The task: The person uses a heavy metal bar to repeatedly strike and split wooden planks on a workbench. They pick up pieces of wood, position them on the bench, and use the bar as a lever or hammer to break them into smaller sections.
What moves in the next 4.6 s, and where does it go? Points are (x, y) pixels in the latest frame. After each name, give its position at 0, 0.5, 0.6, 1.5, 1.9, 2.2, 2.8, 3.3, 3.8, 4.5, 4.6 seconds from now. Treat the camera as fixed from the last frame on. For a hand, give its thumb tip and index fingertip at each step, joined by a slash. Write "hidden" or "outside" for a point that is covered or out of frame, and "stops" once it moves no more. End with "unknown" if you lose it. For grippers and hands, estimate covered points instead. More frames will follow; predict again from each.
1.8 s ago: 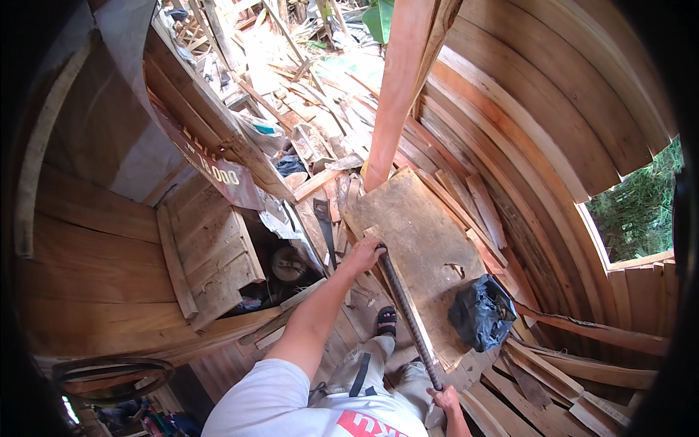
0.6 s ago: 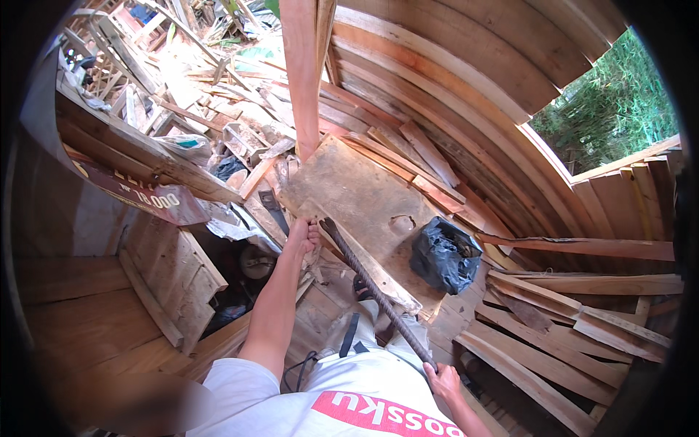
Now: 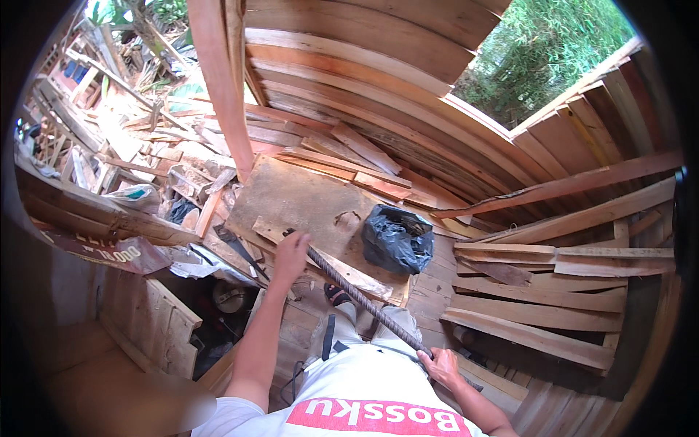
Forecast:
ribbed metal crowbar: (368, 305) (395, 321) (404, 322) (480, 308) (462, 332) (469, 312) (478, 276) (491, 262) (494, 246) (466, 216) (457, 213)
short pale wooden plank: (325, 261) (325, 261) (325, 261) (312, 266) (330, 272) (392, 232) (395, 156) hidden hidden hidden hidden
left hand: (306, 237)/(309, 239) (397, 232)/(405, 211) (393, 227)/(396, 204) (342, 276)/(314, 281) (343, 290)/(338, 279) (392, 244)/(391, 234) (391, 161)/(392, 167) (409, 217)/(396, 208) (439, 224)/(433, 214) (489, 223)/(488, 223) (475, 215)/(475, 217)
right hand: (419, 354)/(430, 361) (438, 357)/(447, 360) (448, 354)/(456, 357) (481, 334)/(484, 338) (461, 344)/(461, 348) (466, 339)/(465, 343) (479, 285)/(479, 288) (492, 269)/(490, 270) (494, 251)/(493, 252) (459, 221)/(453, 225) (453, 220)/(447, 224)

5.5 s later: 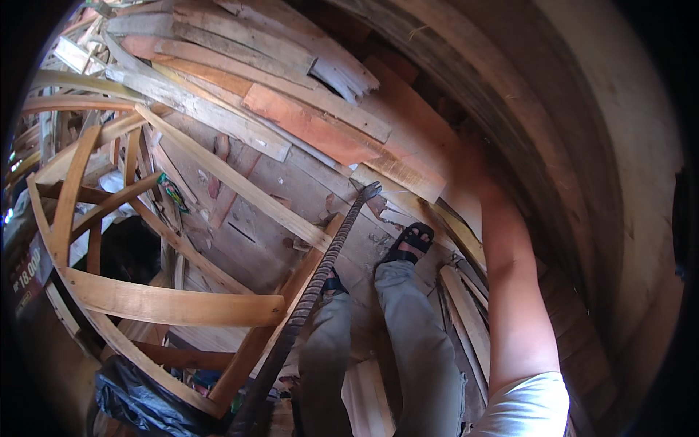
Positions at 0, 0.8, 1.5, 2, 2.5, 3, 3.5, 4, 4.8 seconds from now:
ribbed metal crowbar: (309, 297) (313, 295) (307, 307) (310, 302) (271, 392) (279, 418) (274, 402) (269, 429) outside
short pale wooden plank: hidden hidden hidden hidden hidden (510, 210) (371, 237) (214, 279) (215, 366)
left hand: outside outside outside outside outside outside (302, 424)/(283, 406) outside outside
right hand: (461, 147)/(460, 126) (492, 161)/(485, 137) (491, 155)/(489, 146) (494, 160)/(491, 150) (507, 191)/(516, 168) (526, 275)/(541, 246) unknown

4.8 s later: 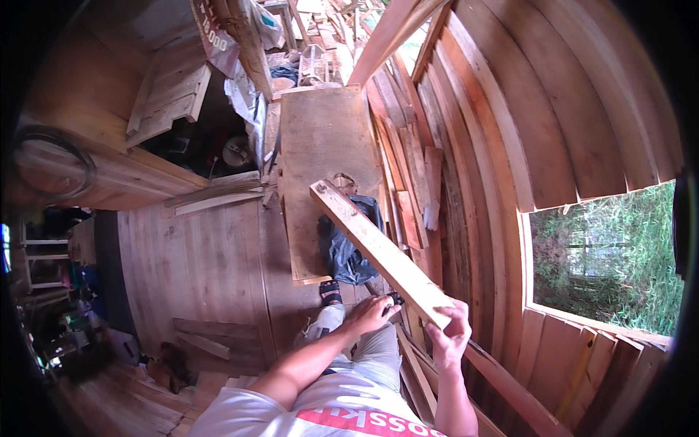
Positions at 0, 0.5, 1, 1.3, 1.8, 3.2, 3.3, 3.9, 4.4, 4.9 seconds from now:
ribbed metal crowbar: (382, 305) (369, 310) (372, 300) (373, 299) (373, 303) (391, 315) (391, 309) (348, 332) (318, 335) (299, 303)
short pale wooden plank: (382, 251) (408, 271) (442, 287) (429, 237) (421, 195) (421, 195) (421, 195) hidden hidden hidden
left hand: (398, 307)/(392, 306) (383, 318)/(375, 317) (376, 318)/(370, 315) (374, 319)/(369, 317) (369, 326)/(366, 325) (392, 350)/(385, 330) (352, 347)/(343, 336) (295, 396)/(298, 396) (294, 395)/(298, 393) (282, 394)/(288, 395)
right hand: (427, 327)/(440, 310) (448, 340)/(462, 329) (459, 297)/(466, 294) (455, 253)/(461, 249) (417, 300)/(426, 292) (389, 307)/(391, 311) (388, 307)/(392, 311) (350, 336)/(354, 338) (321, 339)/(329, 343) (301, 305)/(308, 309)

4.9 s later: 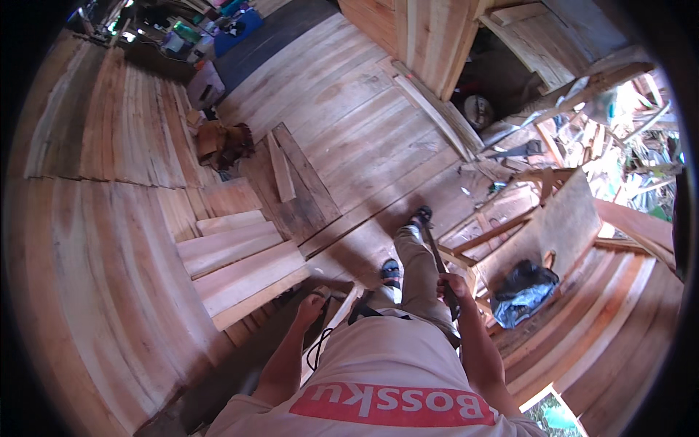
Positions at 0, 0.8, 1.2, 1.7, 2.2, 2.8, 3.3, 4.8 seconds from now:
ribbed metal crowbar: (441, 271) (476, 210) (482, 222) (476, 211) (469, 225) (472, 224) (474, 224) (453, 201)
long whitish wooden plank: (434, 115) (434, 115) (434, 115) (434, 115) (434, 115) (434, 115) (442, 124) (420, 122)
left hand: (323, 298)/(323, 302) (379, 171)/(375, 169) (425, 154)/(421, 152) (444, 156)/(448, 152) (454, 153)/(467, 144) (437, 139)/(432, 134) (444, 130)/(440, 134) (410, 119)/(412, 124)
right hand: (440, 274)/(441, 282) (471, 226)/(473, 226) (475, 256)/(480, 256) (482, 240)/(484, 245) (483, 248)/(484, 256) (494, 244)/(493, 254) (499, 240)/(498, 251) (448, 197)/(444, 200)

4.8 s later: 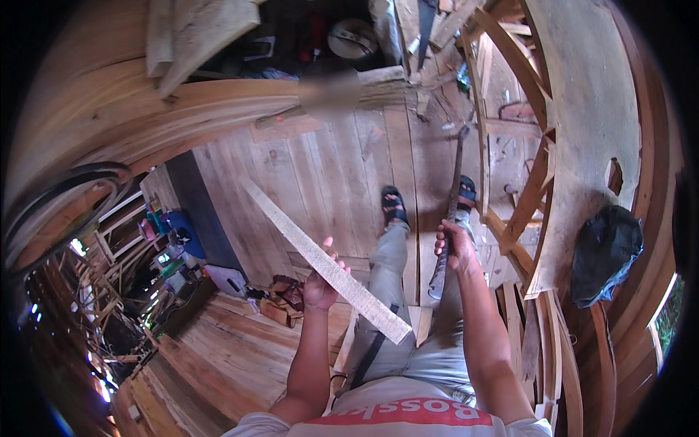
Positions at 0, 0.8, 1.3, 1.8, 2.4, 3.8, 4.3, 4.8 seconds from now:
ribbed metal crowbar: (451, 219) (446, 291) (440, 331) (473, 313) (599, 316) (606, 230) (640, 228) (657, 217)
long whitish wooden plank: (325, 264) (264, 217) (263, 188) (187, 154) (449, 204) (568, 162) stops
left hand: (318, 269)/(328, 239) (235, 234)/(260, 226) (263, 234)/(251, 187) (77, 220)/(80, 146) (356, 115)/(386, 98) (567, 128)/(549, 108) stops
right hand: (441, 225)/(441, 230) (433, 305)/(433, 312) (425, 346)/(424, 349) (438, 392)/(452, 377) (502, 395)/(500, 402) (549, 434)/outside unknown

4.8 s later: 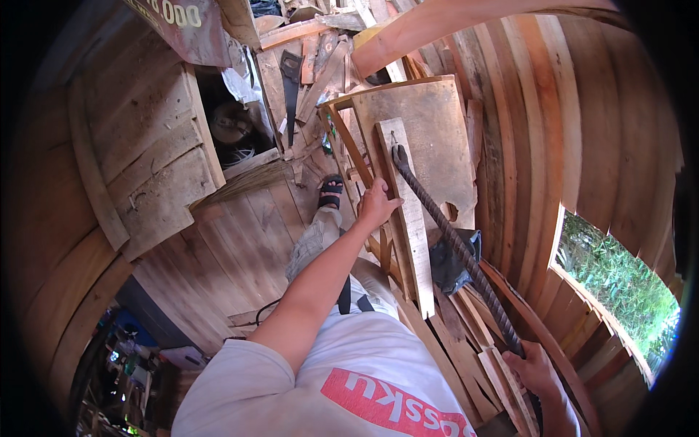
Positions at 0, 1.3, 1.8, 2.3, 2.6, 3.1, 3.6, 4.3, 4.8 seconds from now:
ribbed metal crowbar: (464, 257) (438, 248) (431, 251) (422, 250) (418, 246) (413, 242) (403, 234) (387, 236) (396, 263)
long whitish wooden plank: (410, 216) (404, 216) (389, 218) stops
small rusty nail: (394, 137) (394, 137) (394, 137) (394, 137) (394, 137) (386, 130) (378, 127) (327, 106) (375, 114)
left hand: (402, 202)/(384, 189) (399, 192)/(384, 182) (450, 222)/(439, 222) (438, 221)/(430, 221) (434, 222)/(427, 221) (430, 220)/(423, 219) (428, 219)/(424, 218) (367, 122)/(356, 128) (435, 156)/(433, 151)
right hand: (504, 355)/(512, 365) (456, 342)/(464, 345) (445, 337)/(450, 336) (437, 328)/(439, 328) (433, 321)/(435, 321) (427, 311)/(429, 309) (413, 299)/(417, 296) (407, 295)/(409, 290) (403, 303)/(407, 302)

